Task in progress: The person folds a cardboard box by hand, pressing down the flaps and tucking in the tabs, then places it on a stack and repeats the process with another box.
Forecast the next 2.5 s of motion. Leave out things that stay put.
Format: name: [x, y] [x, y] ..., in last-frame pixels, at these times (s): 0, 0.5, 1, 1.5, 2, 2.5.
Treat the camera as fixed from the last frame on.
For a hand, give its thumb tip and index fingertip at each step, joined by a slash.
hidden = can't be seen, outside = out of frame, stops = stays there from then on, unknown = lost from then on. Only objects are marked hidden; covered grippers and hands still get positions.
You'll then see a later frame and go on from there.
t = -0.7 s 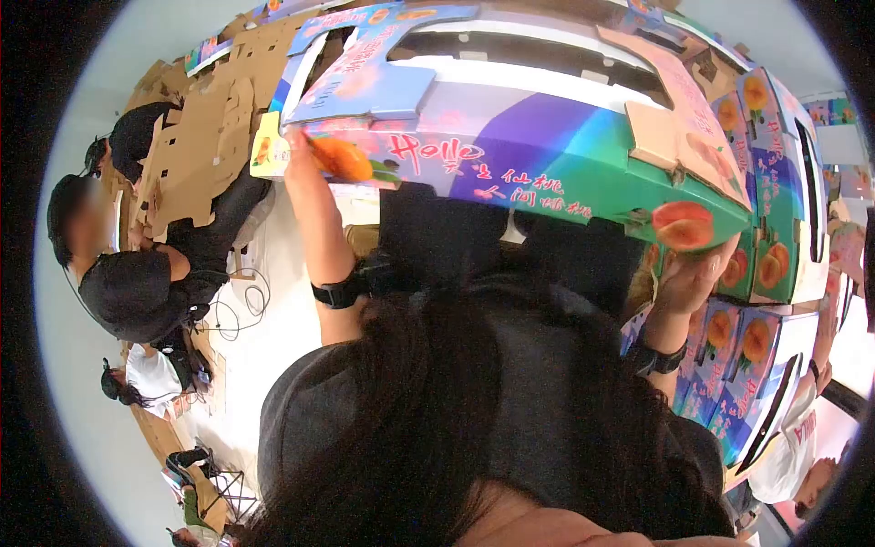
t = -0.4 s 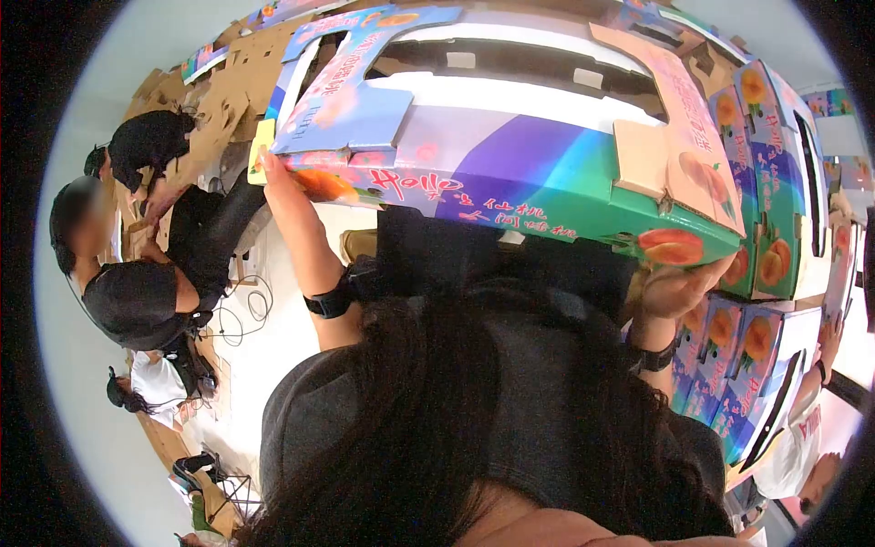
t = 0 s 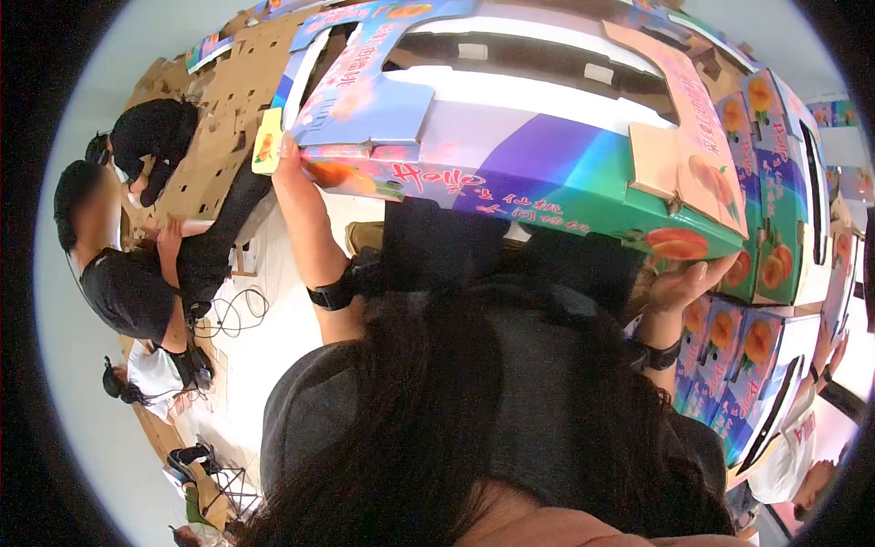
colorful peach-print cardboard box: [517, 116] [519, 123] [520, 125] [534, 124] [655, 63] [832, 158]
left hand: [276, 140]/[306, 124] [322, 177]/[330, 170] [338, 204]/[341, 178] [334, 204]/[333, 172] [257, 172]/[320, 129] [305, 149]/[348, 137]
right hand: [706, 262]/[726, 212] [745, 308]/[726, 204] [604, 284]/[650, 170] [574, 283]/[613, 164] [677, 229]/[737, 139] [842, 206]/[862, 195]

